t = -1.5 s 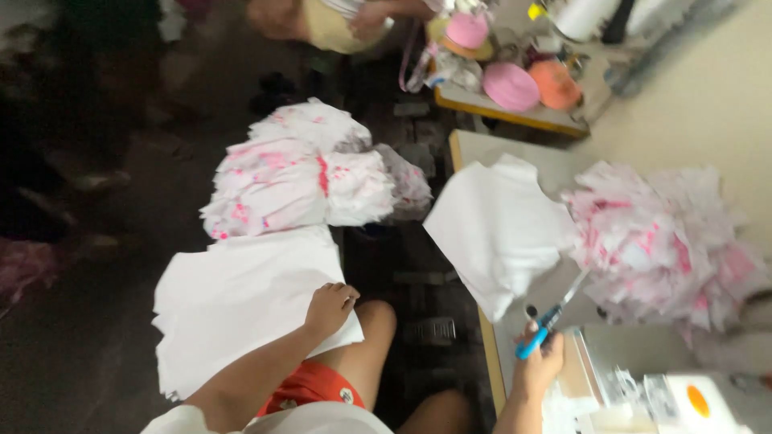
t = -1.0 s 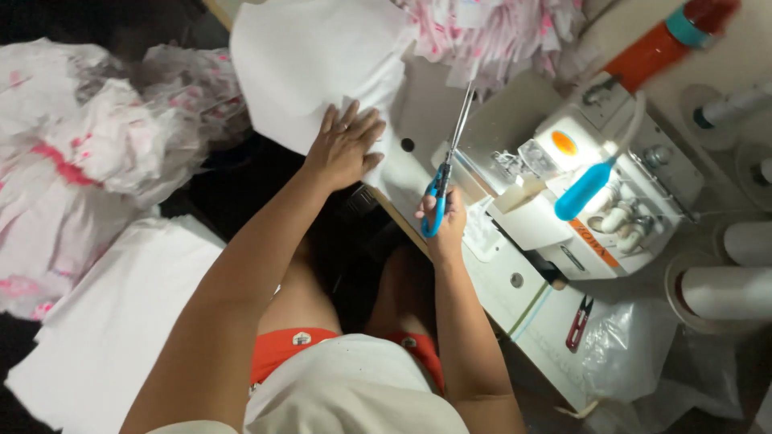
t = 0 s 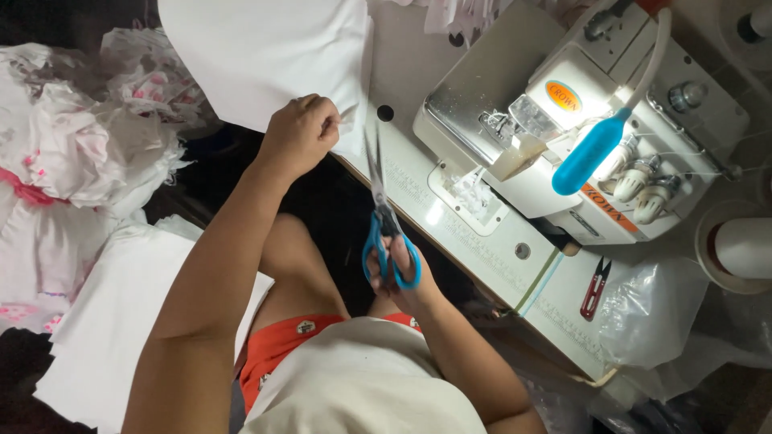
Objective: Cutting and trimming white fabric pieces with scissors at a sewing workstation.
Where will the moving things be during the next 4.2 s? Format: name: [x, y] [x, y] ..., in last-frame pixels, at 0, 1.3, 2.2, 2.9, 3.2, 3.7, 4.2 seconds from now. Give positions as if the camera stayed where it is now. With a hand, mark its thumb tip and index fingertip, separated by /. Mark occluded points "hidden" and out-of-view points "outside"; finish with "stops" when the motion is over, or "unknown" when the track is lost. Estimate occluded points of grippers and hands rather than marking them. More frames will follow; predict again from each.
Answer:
blue-handled scissors: [384, 211] [366, 75] [391, 198] [357, 212] [358, 191] [346, 181] [362, 128]
bunch of white fabric panels: [271, 58] [271, 52] [275, 70] [275, 71] [272, 66] [273, 74] [268, 67]
right hand: [395, 236]/[376, 255] [384, 69]/[357, 112] [380, 222]/[388, 227] [376, 223]/[344, 248] [376, 202]/[335, 223] [365, 193]/[323, 214] [383, 129]/[349, 165]

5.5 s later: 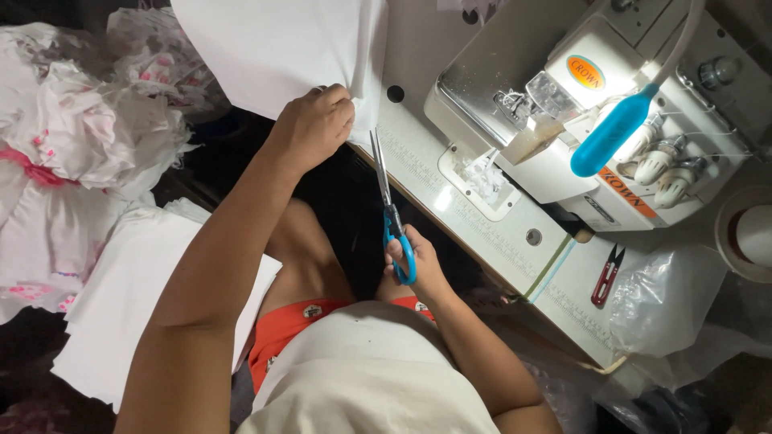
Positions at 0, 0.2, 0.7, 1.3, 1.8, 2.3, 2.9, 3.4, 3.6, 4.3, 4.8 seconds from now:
blue-handled scissors: [391, 217] [388, 217] [381, 214] [372, 161] [384, 35] [402, 96] [398, 213] [390, 219] [366, 191] [377, 100] [370, 81]
left hand: [341, 119]/[335, 127] [340, 117]/[336, 127] [333, 116]/[338, 122] [353, 111]/[353, 118] [346, 106]/[337, 108] [331, 105]/[337, 107] [339, 122]/[332, 132] [338, 122]/[332, 126] [340, 128]/[335, 128] [353, 110]/[347, 116] [344, 104]/[337, 107]
right hand: [385, 238]/[386, 248] [385, 239]/[387, 250] [385, 234]/[380, 252] [398, 169]/[350, 194] [396, 13]/[367, 69] [396, 111]/[387, 136] [394, 232]/[393, 246] [398, 237]/[384, 255] [383, 203]/[353, 227] [398, 97]/[355, 131] [395, 83]/[346, 122]

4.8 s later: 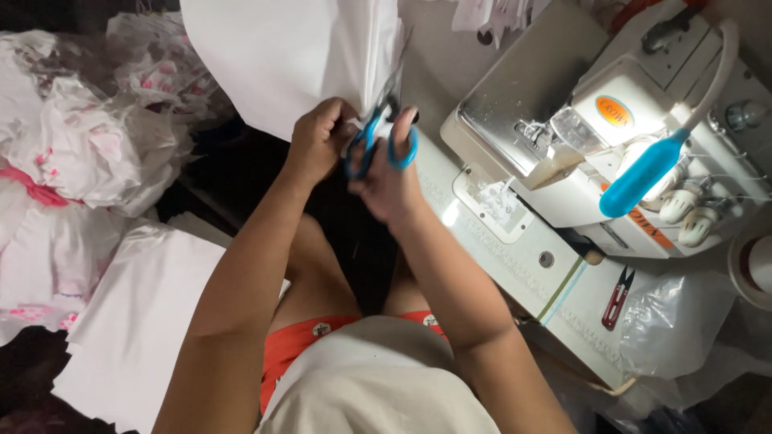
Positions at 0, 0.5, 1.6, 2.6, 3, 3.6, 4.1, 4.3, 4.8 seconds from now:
blue-handled scissors: [386, 108] [397, 40] [380, 194] [403, 56] [416, 118] [412, 104] [423, 107] [422, 109] [403, 116]
bunch of white fabric panels: [289, 60] [291, 60] [291, 59] [294, 39] outside outside [180, 324] [181, 317] [178, 316]
left hand: [355, 126]/[349, 130] [348, 122]/[348, 123] [364, 151]/[362, 143] [356, 120]/[354, 121] [57, 9]/[63, 5] outside [195, 279]/[182, 272] [134, 341]/[103, 349] [101, 367]/[71, 405]
right hand: [412, 112]/[359, 147] [400, 21]/[390, 70] [402, 192]/[362, 219] [407, 45]/[390, 88] [403, 139]/[420, 142] [398, 127]/[412, 129] [411, 127]/[422, 128] [409, 126]/[420, 128] [391, 141]/[407, 137]

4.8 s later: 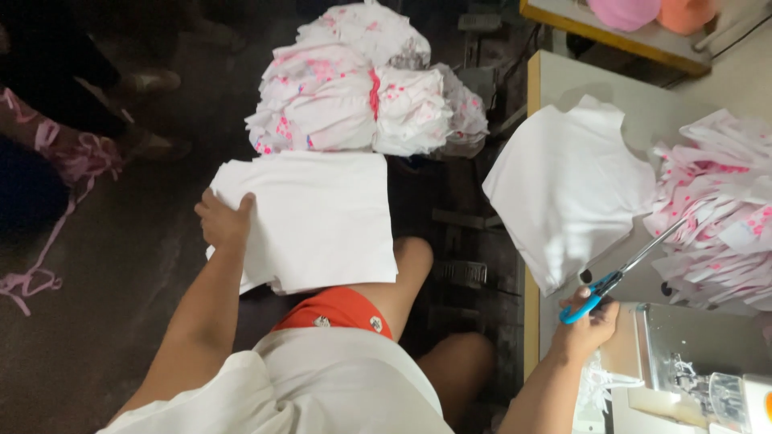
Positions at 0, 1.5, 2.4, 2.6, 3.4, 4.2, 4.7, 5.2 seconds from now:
blue-handled scissors: [607, 283] [604, 293] [604, 282] [604, 280] [605, 299] [526, 325] [527, 321] [573, 304]
left hand: [249, 195]/[209, 192] outside [385, 267]/[398, 236] [386, 262]/[398, 231] [501, 269]/[506, 269] [558, 255]/[562, 254] [562, 270]/[558, 268] [559, 270]/[559, 268]
right hand: [587, 287]/[587, 295] [584, 297]/[586, 304] [586, 286]/[582, 297] [586, 287]/[581, 293] [585, 301]/[580, 306] [528, 343]/[494, 337] [531, 336]/[492, 324] [590, 323]/[532, 301]

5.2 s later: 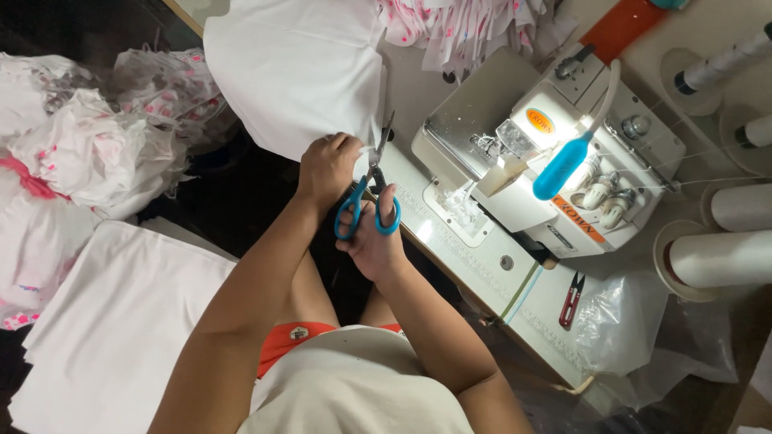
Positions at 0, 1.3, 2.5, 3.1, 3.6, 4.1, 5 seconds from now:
blue-handled scissors: [374, 178] [397, 201] [391, 120] [388, 87] [392, 90] [417, 198] [381, 244]
bunch of white fabric panels: [297, 75] [297, 88] [299, 87] [298, 85] [298, 85] [295, 87] [296, 94]
left hand: [358, 151]/[356, 149] [356, 158]/[348, 163] [345, 168]/[345, 162] [341, 158]/[342, 155] [334, 143]/[335, 138] [344, 172]/[350, 169] [347, 166]/[343, 174]
right hand: [394, 182]/[351, 206] [419, 209]/[384, 234] [416, 115]/[371, 147] [410, 82]/[370, 115] [395, 98]/[374, 128] [403, 212]/[408, 224] [392, 257]/[369, 275]

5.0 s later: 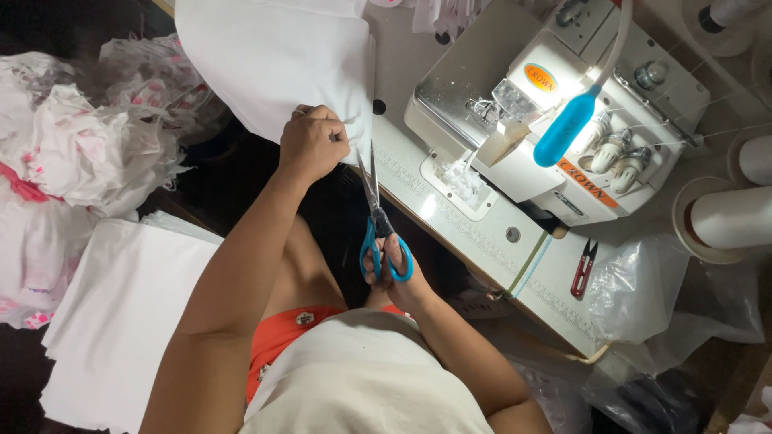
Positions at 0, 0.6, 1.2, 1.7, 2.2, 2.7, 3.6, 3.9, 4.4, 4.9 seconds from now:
blue-handled scissors: [379, 219] [379, 218] [368, 188] [391, 198] [392, 214] [396, 219] [399, 217] [399, 218] [384, 227] [378, 224]
bunch of white fabric panels: [277, 66] [278, 73] [278, 65] [279, 70] [279, 73] [277, 79] stops
left hand: [339, 141]/[336, 149] [345, 149]/[344, 150] [324, 116]/[322, 115] [344, 152]/[341, 146] [317, 128]/[324, 127] [321, 123]/[323, 125] [342, 151]/[345, 149] [342, 152]/[337, 155] [341, 149]/[335, 158] [336, 147]/[335, 149]
right hand: [391, 232]/[369, 252] [396, 227]/[368, 251] [392, 192]/[357, 220] [406, 204]/[374, 226] [406, 225]/[378, 245] [407, 230]/[382, 252] [409, 232]/[383, 252] [407, 234]/[382, 252] [393, 241]/[372, 259] [390, 235]/[367, 255]

